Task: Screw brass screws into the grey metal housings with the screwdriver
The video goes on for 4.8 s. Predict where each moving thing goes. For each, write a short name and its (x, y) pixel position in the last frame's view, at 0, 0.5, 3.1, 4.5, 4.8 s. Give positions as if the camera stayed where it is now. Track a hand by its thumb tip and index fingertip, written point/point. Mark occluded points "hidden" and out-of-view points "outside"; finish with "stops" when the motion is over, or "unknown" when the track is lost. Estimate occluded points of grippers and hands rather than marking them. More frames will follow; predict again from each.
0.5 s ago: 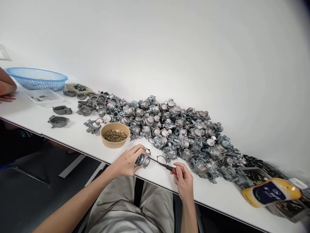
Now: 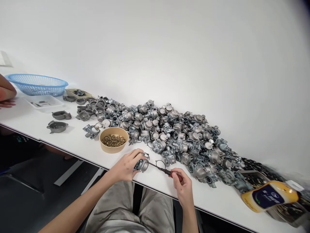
grey metal housing with cover: (141, 165) (142, 156) hidden hidden hidden
grey metal housing: (91, 131) (91, 131) (110, 136) (144, 158) (144, 154)
left hand: (137, 169)/(144, 161) (134, 159)/(144, 155) (124, 148)/(120, 135) (146, 164)/(147, 154) unknown
right hand: (173, 174)/(171, 172) (180, 172)/(175, 170) (166, 171)/(166, 167) (167, 170)/(168, 170) (166, 170)/(167, 170)

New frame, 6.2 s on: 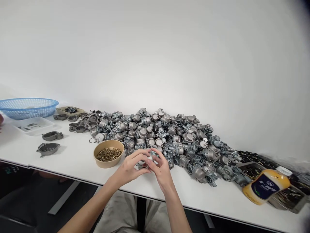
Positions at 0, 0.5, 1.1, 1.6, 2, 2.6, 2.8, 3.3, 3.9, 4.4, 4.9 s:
small brass screw: hidden hidden hidden (136, 169) (132, 183) (135, 183) (133, 171) (136, 159) stops
small brass screw: hidden hidden hidden (138, 170) (137, 188) (140, 184) (150, 164) (148, 156) stops
left hand: (149, 169)/(149, 164) (109, 157)/(114, 152) (112, 149)/(114, 152) (135, 170)/(139, 172) (131, 181)/(131, 182) (134, 186)/(138, 182) (133, 170)/(134, 168) (135, 159)/(135, 158) stops
right hand: (148, 159)/(151, 148) (140, 161)/(143, 150) (148, 158)/(150, 151) (139, 173)/(134, 168) (139, 186)/(138, 186) (141, 183)/(141, 181) (151, 165)/(152, 162) (149, 155)/(150, 156) (148, 157)/(149, 157) stops

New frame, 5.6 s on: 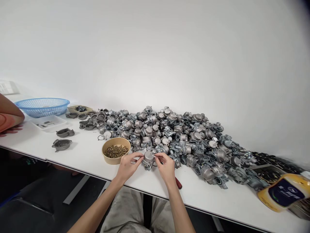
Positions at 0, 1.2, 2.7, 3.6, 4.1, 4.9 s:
round grey metal cover: (149, 157) (148, 157) (149, 157) (149, 157) (149, 157) (149, 164)
left hand: (142, 157)/(144, 156) (149, 169)/(145, 154) (148, 169)/(145, 154) (150, 166)/(147, 152) (153, 165)/(150, 153) (148, 172)/(150, 159)
right hand: (156, 157)/(154, 156) (150, 161)/(152, 154) (158, 160)/(154, 159) (163, 165)/(160, 158) (173, 179)/(171, 174) (181, 175)/(181, 174)

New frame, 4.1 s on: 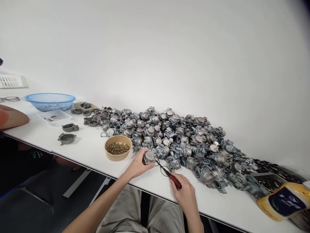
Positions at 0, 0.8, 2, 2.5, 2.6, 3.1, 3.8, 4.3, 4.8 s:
grey metal housing: (149, 158) (147, 164) (148, 167) (148, 167) (148, 167) (147, 166) stops
round grey metal cover: (150, 156) (150, 163) (152, 167) (151, 167) (151, 167) (150, 166) stops
left hand: (153, 164)/(151, 153) (148, 171)/(150, 159) (148, 174)/(153, 160) (147, 174)/(153, 160) (147, 174)/(152, 160) (146, 174)/(151, 161) (147, 173)/(151, 160) (147, 172)/(150, 159) (146, 175)/(150, 160)
right hand: (172, 180)/(171, 175) (181, 177)/(180, 175) (179, 176)/(180, 176) (177, 175)/(178, 174) (178, 173)/(177, 176) (177, 176)/(178, 176) (176, 174)/(176, 176) stops

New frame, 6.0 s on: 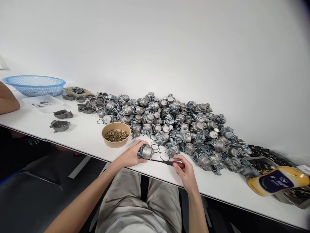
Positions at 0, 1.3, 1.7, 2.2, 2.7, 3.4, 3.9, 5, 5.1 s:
right hand: (174, 162)/(174, 159) (175, 160)/(173, 159) (175, 160)/(173, 160) (176, 159)/(173, 159) (174, 162)/(172, 156) (174, 165)/(173, 157) (173, 163)/(170, 161) (181, 163)/(179, 160) (180, 163)/(179, 160)

